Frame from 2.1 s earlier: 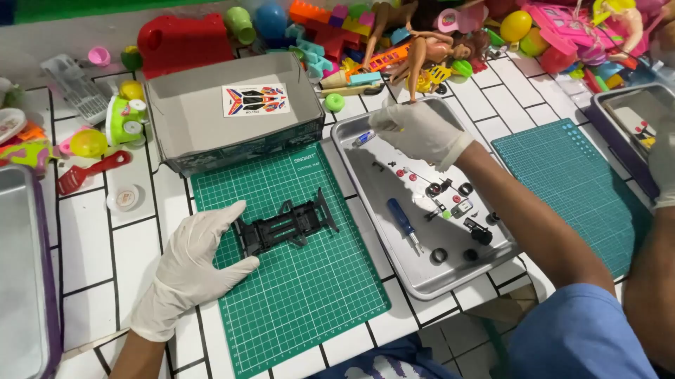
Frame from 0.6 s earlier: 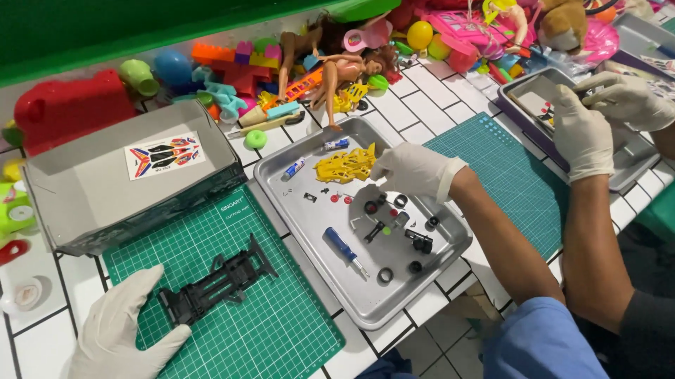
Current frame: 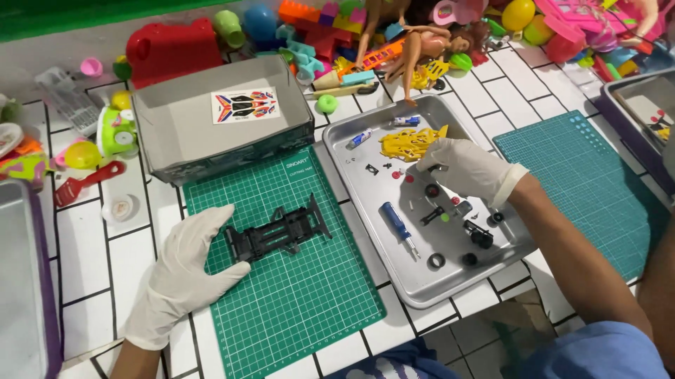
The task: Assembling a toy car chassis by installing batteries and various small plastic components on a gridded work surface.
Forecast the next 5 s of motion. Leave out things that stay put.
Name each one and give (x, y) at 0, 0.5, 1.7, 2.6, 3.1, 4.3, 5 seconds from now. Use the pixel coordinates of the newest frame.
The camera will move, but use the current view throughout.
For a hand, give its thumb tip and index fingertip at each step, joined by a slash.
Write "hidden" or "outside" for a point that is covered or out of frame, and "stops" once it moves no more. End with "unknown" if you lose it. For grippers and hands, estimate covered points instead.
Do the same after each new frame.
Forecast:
small silver motor with blue cap: (463, 208) (463, 208) (432, 157) (423, 164) (422, 151) (435, 156) (429, 167)
right hand: (440, 176)/(423, 170) (413, 176)/(402, 173) (420, 171)/(419, 155) (417, 176)/(408, 157) (416, 167)/(404, 152) (436, 155)/(427, 151) (423, 181)/(415, 166)

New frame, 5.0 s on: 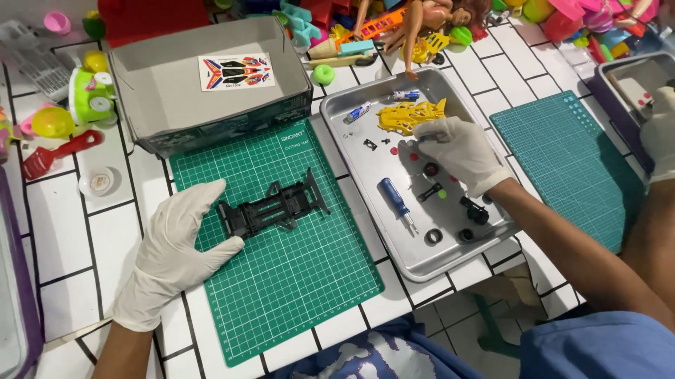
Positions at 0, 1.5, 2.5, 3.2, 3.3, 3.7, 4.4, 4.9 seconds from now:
small silver motor with blue cap: (429, 137) (424, 144) (425, 132) (420, 137) (420, 136) (423, 136) (421, 126) (335, 199)
left hand: (234, 245)/(222, 184) (239, 252)/(221, 184) (242, 255)/(225, 187) (242, 254)/(225, 187) (240, 254)/(225, 187) (242, 254)/(225, 187) (251, 247)/(220, 181) (297, 244)/(285, 226)
right hand: (422, 151)/(415, 135) (434, 153)/(414, 145) (425, 142)/(425, 132) (421, 146)/(418, 131) (422, 144)/(420, 129) (418, 145)/(418, 130) (409, 134)/(417, 113) (330, 223)/(329, 186)

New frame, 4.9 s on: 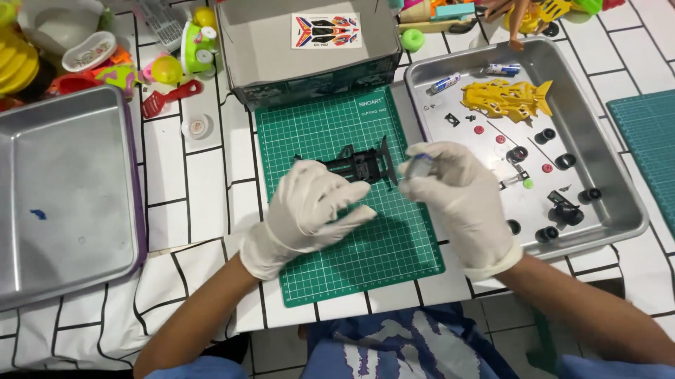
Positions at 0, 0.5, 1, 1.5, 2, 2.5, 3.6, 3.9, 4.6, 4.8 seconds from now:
small silver motor with blue cap: (419, 166) (381, 186) (367, 188) (371, 192) (372, 187) (367, 189) (368, 189) (369, 191) (365, 196) (363, 198)
left hand: (374, 204)/(366, 184) (371, 206)/(366, 197) (350, 187)/(354, 182) (356, 212)/(353, 197) (358, 202)/(355, 192) (360, 195)/(363, 191) (357, 199)/(349, 183) (360, 206)/(348, 191) (358, 223)/(355, 212) (369, 231)/(353, 194)
right hand: (410, 189)/(415, 152) (365, 201)/(383, 171) (369, 194)/(378, 170) (369, 199)/(378, 181) (376, 204)/(384, 180) (367, 192)/(381, 175) (370, 197)/(381, 178) (369, 200)/(380, 180) (361, 202)/(365, 183) (359, 203)/(363, 185)

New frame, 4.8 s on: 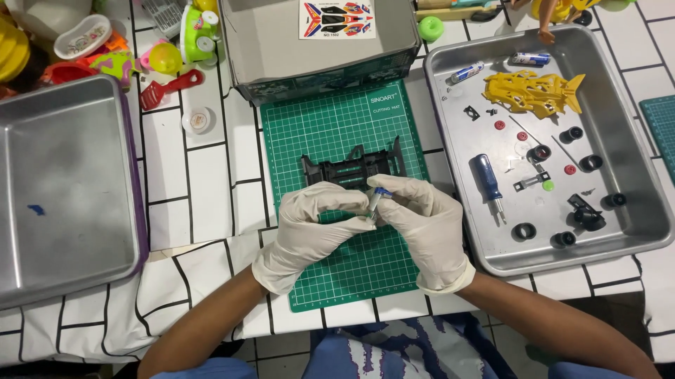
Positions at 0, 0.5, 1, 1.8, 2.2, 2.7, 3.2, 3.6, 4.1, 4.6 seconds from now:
small silver motor with blue cap: (377, 198) (378, 198) (385, 202) (387, 206) (385, 205) (384, 203) (384, 210) (389, 204) (382, 191) (388, 190)
left hand: (383, 234)/(366, 194) (382, 229)/(362, 216) (373, 232)/(372, 223) (376, 231)/(375, 225) (374, 227)/(368, 220) (372, 229)/(369, 222) (375, 236)/(363, 228) (378, 228)/(375, 205) (368, 201)/(364, 187) (380, 207)/(369, 196)
right hand: (373, 203)/(378, 183) (369, 207)/(376, 183) (381, 213)/(384, 194) (384, 217)/(388, 195) (382, 216)/(383, 195) (383, 216)/(384, 196) (382, 224)/(384, 200) (387, 212)/(388, 188) (384, 213)/(392, 181) (382, 197)/(395, 177)

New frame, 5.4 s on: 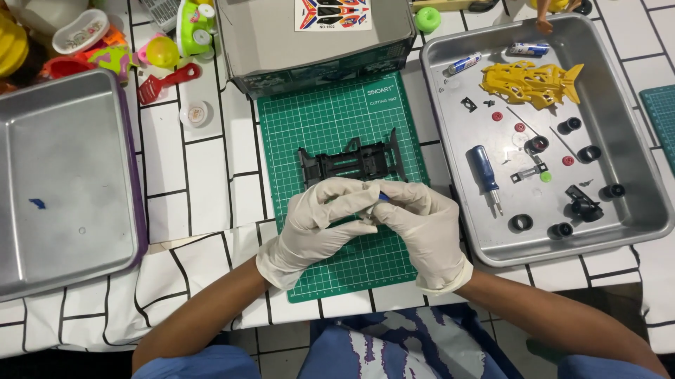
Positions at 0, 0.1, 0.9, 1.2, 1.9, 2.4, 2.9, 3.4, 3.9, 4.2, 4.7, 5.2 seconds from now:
black toy car chassis: (351, 164) (351, 164) (351, 164) (351, 164) (351, 164) (351, 164) (349, 167) (357, 168) (359, 175) (363, 174) (365, 180) (351, 183)
small silver motor with blue cap: (378, 201) (376, 204) (378, 207) (387, 198) (356, 191) (376, 207) (503, 131) (499, 141) stops
left hand: (379, 229)/(376, 187) (373, 233)/(372, 183) (372, 229)/(372, 208) (378, 240)/(369, 184) (346, 204)/(361, 188) (367, 210)/(373, 201) (321, 172)/(305, 137) (335, 173)/(320, 146) (333, 179)/(325, 160) (347, 198)/(337, 177) (345, 190)/(337, 178) (323, 194)/(320, 188)
right hand: (375, 209)/(378, 189) (376, 210)/(374, 191) (369, 213)/(374, 194) (381, 215)/(388, 180) (390, 221)/(391, 167) (378, 220)/(376, 197) (508, 144)/(513, 123) (538, 151)/(543, 138) (530, 162)/(525, 152) (508, 168)/(512, 142) (508, 169)/(505, 151) (511, 175)/(492, 158)

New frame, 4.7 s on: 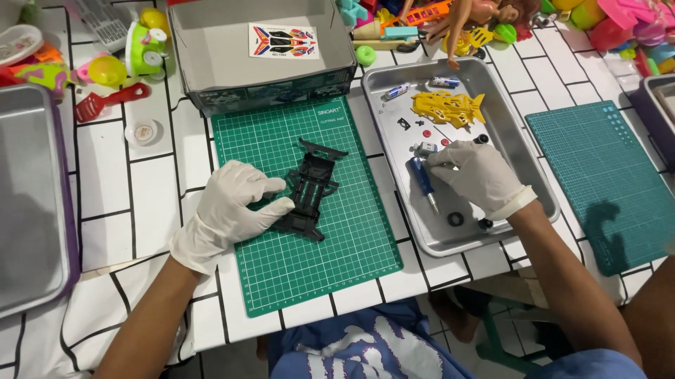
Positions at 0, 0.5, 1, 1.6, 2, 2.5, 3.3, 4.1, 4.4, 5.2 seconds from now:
black toy car chassis: (310, 191) (297, 193) (294, 202) (296, 201) (295, 201) (300, 202) (303, 206) stops
left hand: (293, 198)/(284, 187) (272, 203)/(269, 196) (271, 215)/(263, 210) (274, 215)/(264, 208) (280, 218)/(270, 190) (294, 254)/(280, 179) (299, 249)/(274, 154) (301, 249)/(277, 158) (301, 249)/(277, 158) (300, 249)/(276, 149)
right hand: (431, 175)/(428, 160) (434, 179)/(418, 165) (432, 189)/(428, 188) (433, 192)/(422, 182) (459, 168)/(450, 171) (445, 181)/(434, 165) (331, 165)/(320, 156) (294, 190)/(289, 186) (292, 181)/(283, 177) (357, 126)/(337, 121)

